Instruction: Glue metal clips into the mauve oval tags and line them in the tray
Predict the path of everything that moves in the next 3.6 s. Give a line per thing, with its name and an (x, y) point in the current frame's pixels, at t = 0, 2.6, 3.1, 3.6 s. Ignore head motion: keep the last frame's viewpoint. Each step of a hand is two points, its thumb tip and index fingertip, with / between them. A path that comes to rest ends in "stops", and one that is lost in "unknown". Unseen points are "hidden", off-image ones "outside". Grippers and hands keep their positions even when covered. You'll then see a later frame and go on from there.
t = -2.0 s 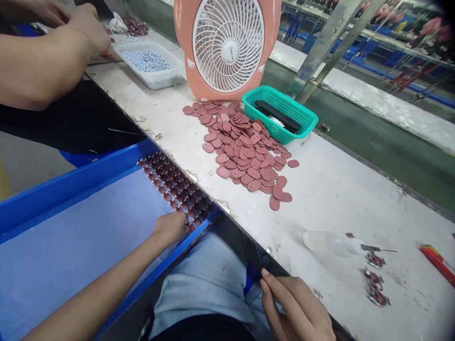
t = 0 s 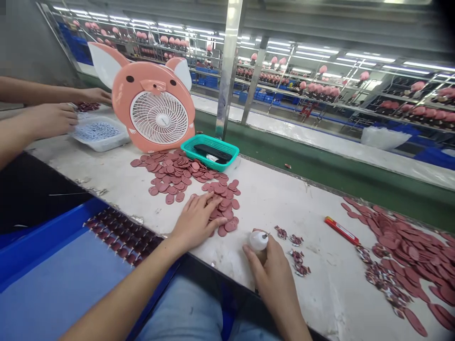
translucent glue bottle: (258, 242) outside outside outside
bunch of mauve oval tags: (222, 202) (223, 213) stops
left hand: (224, 217)/(221, 200) (215, 331)/(223, 306) (216, 330)/(222, 305) (218, 322)/(220, 301)
right hand: (248, 245)/(253, 234) outside/(286, 339) outside/(277, 340) outside/(280, 330)

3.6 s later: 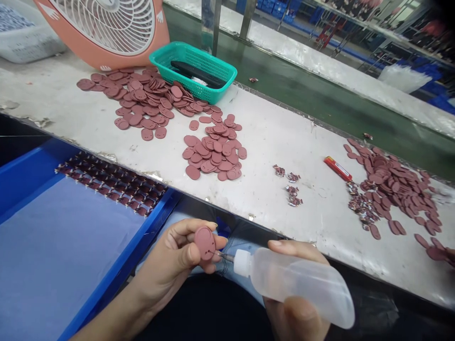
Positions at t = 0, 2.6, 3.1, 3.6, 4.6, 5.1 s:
translucent glue bottle: (297, 282) (250, 188) stops
mauve oval tag: (205, 242) hidden hidden hidden (214, 254) (210, 255)
small metal clip: hidden hidden (320, 102) (396, 93) (228, 254) (218, 263)
right hand: (299, 304)/(278, 249) (296, 167)/(296, 165) (314, 99)/(318, 97) (367, 109)/(363, 106) (226, 267)/(222, 261) (224, 269)/(217, 264)

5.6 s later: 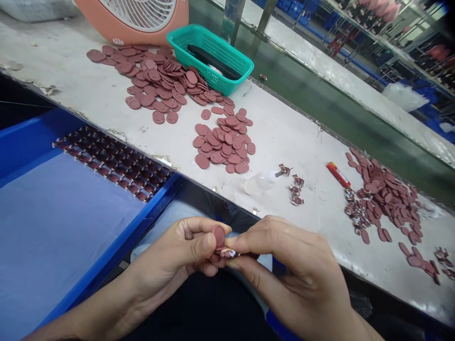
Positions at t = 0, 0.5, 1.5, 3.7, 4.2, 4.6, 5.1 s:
translucent glue bottle: (259, 185) (259, 185) (259, 185) (259, 185) (279, 201) (251, 215) (254, 226)
mauve oval tag: (218, 242) (214, 240) (212, 202) hidden (51, 151) stops
small metal clip: (227, 253) (223, 246) (216, 210) hidden (45, 149) stops
mauve oval tag: hidden hidden hidden hidden (194, 190) (220, 214) (195, 210)
left hand: (222, 236)/(224, 240) (214, 232)/(222, 235) (187, 211)/(201, 203) (62, 141)/(45, 127) (192, 193)/(202, 189) (222, 214)/(226, 213) (193, 206)/(200, 200)
right hand: (232, 257)/(226, 253) (220, 273)/(225, 224) (221, 217)/(215, 208) unknown

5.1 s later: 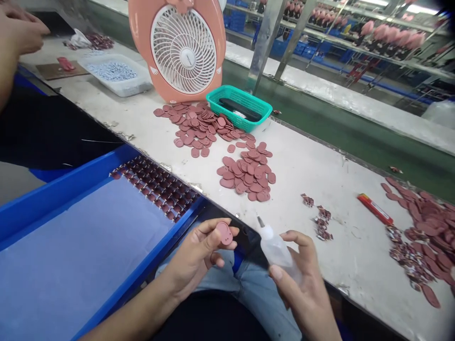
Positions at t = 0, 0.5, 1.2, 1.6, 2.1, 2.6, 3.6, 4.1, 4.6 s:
translucent glue bottle: (279, 256) (289, 265) (312, 285) (315, 287) (310, 283) (311, 279) (292, 206) stops
mauve oval tag: (224, 233) (232, 243) (234, 243) (233, 242) (233, 242) (233, 243) hidden hidden (241, 225)
small metal clip: hidden (350, 139) (350, 139) (350, 139) (350, 139) (350, 139) (350, 139) (370, 146) hidden
left hand: (224, 229)/(228, 224) (235, 240)/(235, 230) stops

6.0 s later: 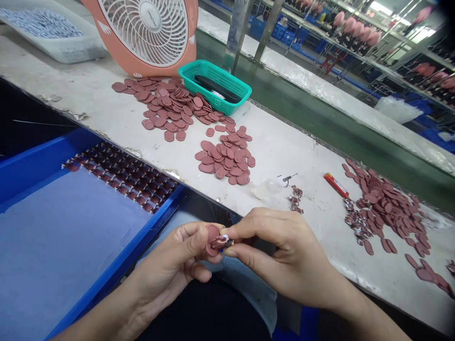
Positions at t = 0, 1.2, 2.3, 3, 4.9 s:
mauve oval tag: (212, 239) (206, 245) (204, 234) (191, 200) (80, 173)
small metal clip: (223, 241) (207, 266) (206, 239) (177, 212) (76, 171)
left hand: (212, 226)/(220, 238) (207, 250)/(217, 240) (206, 228)/(209, 230) (195, 218)/(186, 217) (56, 155)/(45, 151)
right hand: (227, 248)/(223, 243) (220, 266)/(213, 260) (212, 244)/(206, 243) (193, 219)/(184, 207) unknown

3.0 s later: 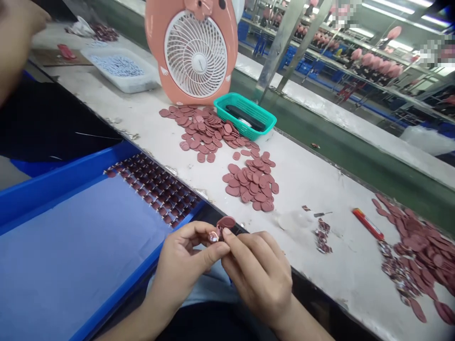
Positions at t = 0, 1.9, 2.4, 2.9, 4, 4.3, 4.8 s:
translucent glue bottle: (295, 222) (295, 222) (307, 226) (262, 252) (308, 297) (324, 313) (319, 306)
mauve oval tag: (225, 224) (119, 179) stops
small metal clip: (215, 236) (116, 177) stops
mauve oval tag: hidden (211, 164) (216, 205) (222, 266) (215, 256) (216, 260) (218, 262)
left hand: (230, 244)/(218, 240) (108, 164)/(100, 160) (202, 196)/(208, 182) (222, 287)/(224, 266) (233, 247)/(241, 243) (237, 252)/(242, 243) (236, 254)/(242, 245)

